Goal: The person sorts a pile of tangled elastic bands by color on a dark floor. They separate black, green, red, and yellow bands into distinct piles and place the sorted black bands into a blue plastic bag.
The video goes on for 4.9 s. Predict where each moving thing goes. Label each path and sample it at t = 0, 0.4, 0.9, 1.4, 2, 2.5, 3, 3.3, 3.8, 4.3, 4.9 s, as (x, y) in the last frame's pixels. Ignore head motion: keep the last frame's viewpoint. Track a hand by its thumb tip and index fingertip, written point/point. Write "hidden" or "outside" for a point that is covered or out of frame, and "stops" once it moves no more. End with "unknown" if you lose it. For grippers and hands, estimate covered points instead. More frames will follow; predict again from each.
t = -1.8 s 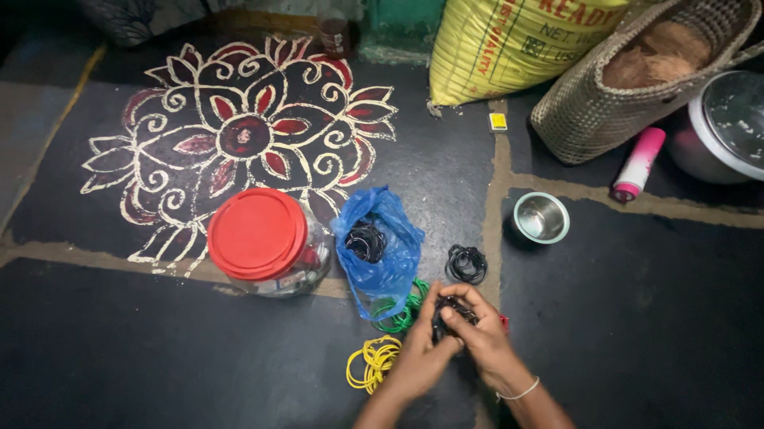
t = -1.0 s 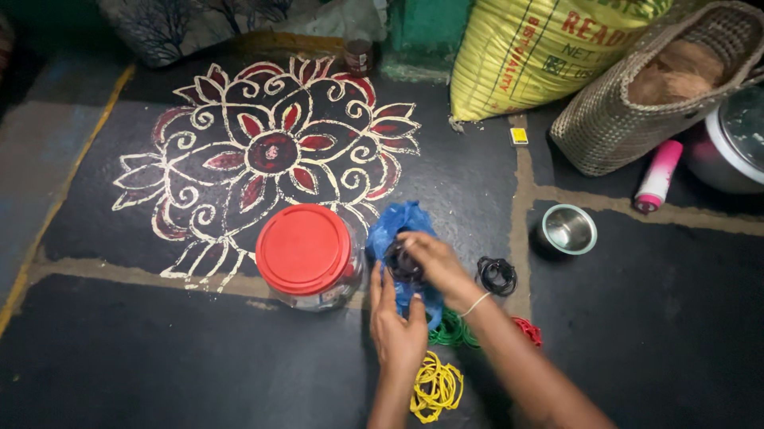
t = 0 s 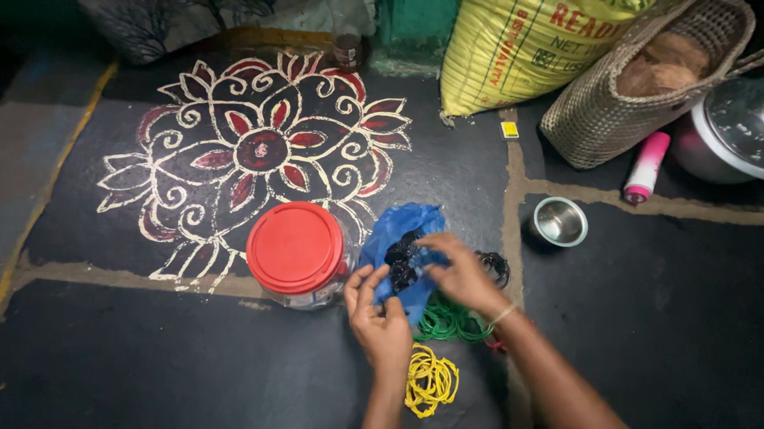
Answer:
bunch of black elastic bands: (493, 268) (487, 272) (501, 312) (493, 306) (485, 306) (465, 307) (457, 307) (459, 311) (457, 301) (465, 308) (497, 300)
single black elastic band: hidden hidden (476, 268) (476, 268) (476, 268) (476, 268) (476, 268) (508, 284) (494, 285) (471, 301) hidden
left hand: (392, 302)/(387, 269) (421, 303)/(422, 272) (460, 301)/(472, 292) (456, 308)/(454, 289) (450, 311)/(452, 293) (458, 305)/(442, 282) (459, 308)/(441, 280) (453, 304)/(439, 284) (466, 308)/(444, 282) (462, 311)/(448, 286) (448, 302)/(444, 280)
right hand: (428, 270)/(418, 243) (480, 298)/(479, 258) (497, 335)/(498, 290) (532, 286)/(503, 281) (509, 290)/(492, 284) (475, 327)/(466, 296) (490, 305)/(483, 279) (505, 297)/(505, 282) (499, 299)/(499, 292) (479, 315)/(482, 293) (502, 291)/(487, 292)

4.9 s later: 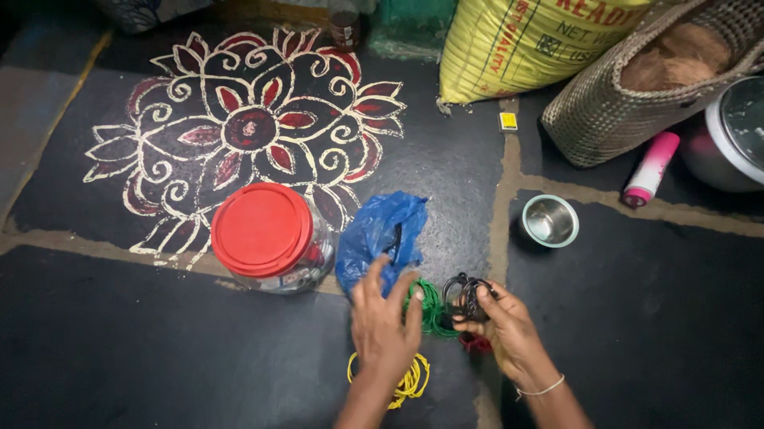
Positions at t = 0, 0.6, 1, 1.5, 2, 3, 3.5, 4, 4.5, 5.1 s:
bunch of black elastic bands: (468, 298) (460, 306) (404, 278) (382, 243) (365, 261) hidden hidden hidden hidden hidden
bunch of red elastic bands: (476, 342) (476, 342) (476, 342) (476, 342) (476, 342) (551, 354) (574, 366) (598, 383) (536, 352) (548, 337)
single green elastic band: hidden hidden hidden hidden (461, 324) (461, 324) (461, 324) (461, 324) (461, 324) (474, 315)
left hand: (417, 296)/(414, 273) (362, 308)/(367, 269) (354, 318)/(359, 284) (347, 311)/(336, 258) (350, 306)/(339, 253) (428, 358)/(413, 322) (491, 333)/(459, 298) (476, 367)/(470, 330) (464, 337)/(462, 315) (445, 303)/(441, 285)
right hand: (479, 288)/(464, 288) (472, 292)/(459, 296) (418, 262)/(407, 265) (387, 222)/(384, 224) (454, 273)/(453, 249) (495, 329)/(517, 317) (553, 314)/(547, 308) (563, 348)/(566, 334) (530, 316)/(535, 312) (483, 338)/(481, 315)

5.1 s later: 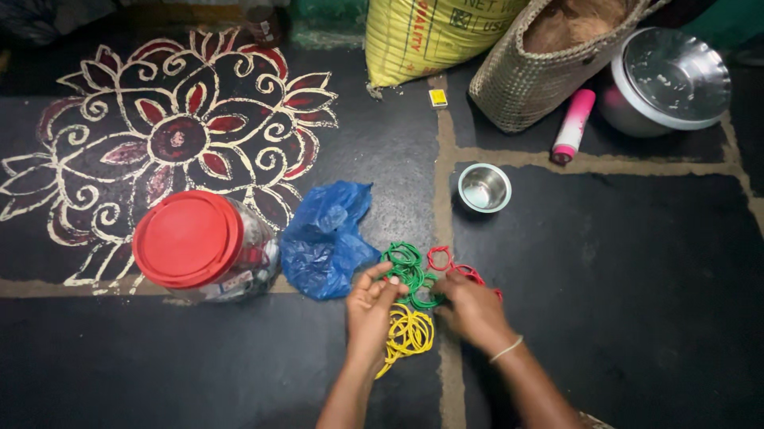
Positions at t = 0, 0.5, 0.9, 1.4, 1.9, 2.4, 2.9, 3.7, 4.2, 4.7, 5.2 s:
bunch of red elastic bands: (470, 278) (470, 278) (465, 285) (459, 292) (451, 282) (447, 287) (428, 300) (435, 277) stops
single green elastic band: (429, 290) (444, 275) (420, 300) (418, 297) (416, 295) (414, 292) hidden hidden hidden hidden hidden
left hand: (396, 282)/(392, 266) (390, 280)/(383, 263) (407, 294)/(401, 269) (402, 287)/(394, 265) (412, 290)/(401, 266) (429, 304)/(418, 271) (437, 320)/(425, 279) (330, 270)/(348, 267) (344, 281)/(365, 284) (343, 279)/(363, 283) (366, 274)/(368, 267)
right hand: (438, 309)/(434, 288) (460, 268)/(453, 268) (441, 275)/(434, 274) (465, 285)/(468, 274) (463, 273)/(463, 268) (462, 266)/(459, 266) (442, 280)/(436, 281) (478, 250)/(447, 255) (443, 276)/(419, 283) (469, 257)/(437, 265) (445, 278)/(450, 269)

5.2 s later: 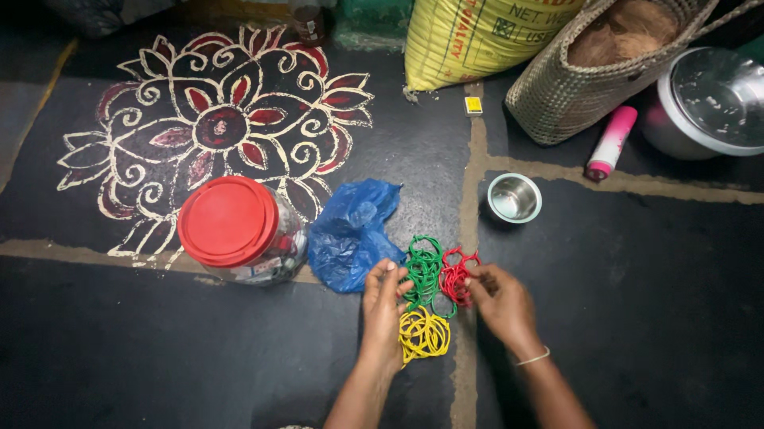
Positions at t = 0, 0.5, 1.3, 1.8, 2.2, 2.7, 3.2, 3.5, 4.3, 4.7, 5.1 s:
bunch of red elastic bands: (456, 281) (464, 283) (464, 308) (446, 300) (465, 304) (445, 296) (470, 298) (469, 298) (468, 300) (464, 302) (430, 297)
left hand: (391, 268)/(393, 262) (369, 256)/(375, 250) (457, 309)/(458, 301) (437, 289)/(441, 289) (423, 278)/(428, 276) (429, 282)/(434, 281) (431, 286)/(432, 282) (441, 291)/(445, 281) (435, 285)/(431, 268) (440, 292)/(430, 270) (439, 294)/(426, 271)
right hand: (468, 281)/(474, 273) (481, 276)/(481, 266) (479, 281)/(473, 276) (457, 288)/(450, 284) (497, 266)/(493, 271) (451, 301)/(447, 300) (479, 279)/(474, 291) (479, 280)/(466, 286) (471, 281)/(458, 286) (465, 281)/(457, 276) (450, 300)/(445, 278)

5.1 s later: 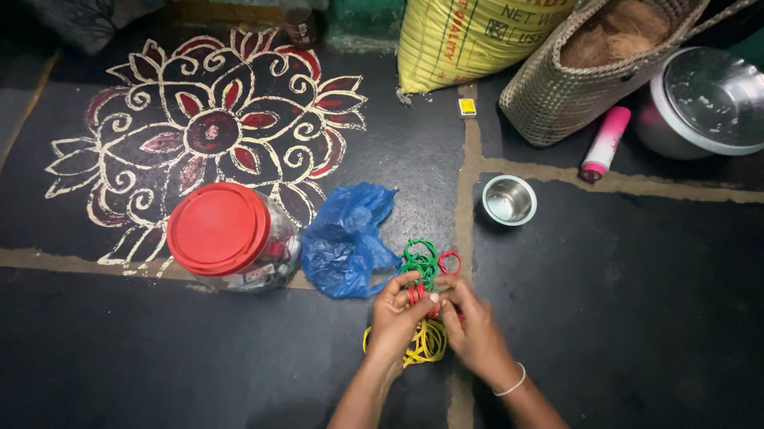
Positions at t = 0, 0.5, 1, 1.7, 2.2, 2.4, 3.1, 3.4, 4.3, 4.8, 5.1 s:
bunch of red elastic bands: (424, 300) (460, 307) (460, 307) (460, 307) (460, 307) (458, 308) (445, 303) (463, 308) (447, 306) (414, 281) (397, 282)
left hand: (433, 297)/(420, 274) (383, 267)/(372, 247) (412, 280)/(398, 260) (422, 282)/(420, 268) (426, 289)/(414, 269) (431, 291)/(419, 269) (437, 292)/(429, 271) (433, 291)/(420, 268) (441, 297)/(437, 280) (407, 276)/(393, 262) (407, 277)/(390, 260)
right hand: (443, 303)/(438, 281) (512, 267)/(502, 248) (470, 299)/(461, 281) (462, 279)/(464, 276) (465, 298)/(465, 285) (465, 304)/(459, 289) (452, 288)/(446, 287) (470, 286)/(471, 281) (454, 297)/(452, 292) (453, 296)/(455, 286) (445, 306)/(448, 297)

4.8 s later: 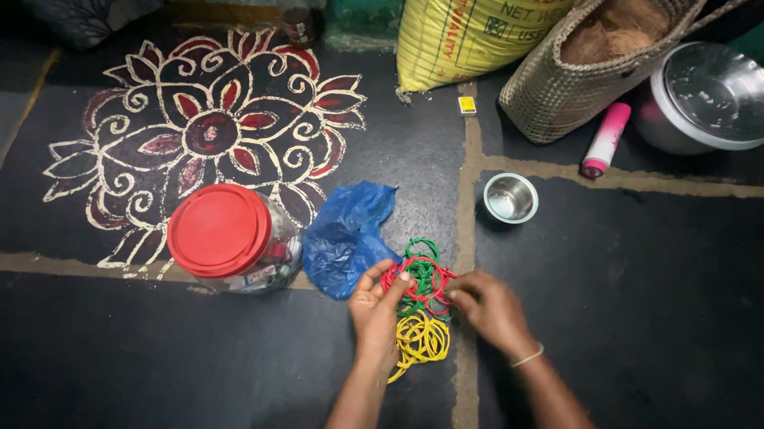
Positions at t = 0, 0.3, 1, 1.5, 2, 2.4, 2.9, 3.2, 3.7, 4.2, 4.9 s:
bunch of red elastic bands: (413, 280) (396, 281) (403, 283) (441, 294) (408, 283) (411, 281) (415, 285) (418, 285) (408, 281) (409, 280) (419, 289)
left hand: (406, 275)/(392, 261) (407, 276)/(389, 259) (416, 282)/(398, 262) (444, 297)/(435, 269) (420, 284)/(406, 263) (426, 286)/(410, 265) (434, 290)/(416, 268) (436, 293)/(417, 266) (423, 285)/(406, 266) (426, 287)/(408, 265) (438, 297)/(419, 268)
right hand: (453, 295)/(454, 285) (445, 305)/(447, 296) (483, 274)/(476, 276) (457, 281)/(452, 280) (474, 275)/(475, 268) (457, 299)/(456, 293) (455, 284)/(456, 284) (436, 302)/(436, 298) (472, 306)/(471, 296) (471, 308)/(474, 301) (439, 303)/(434, 292)

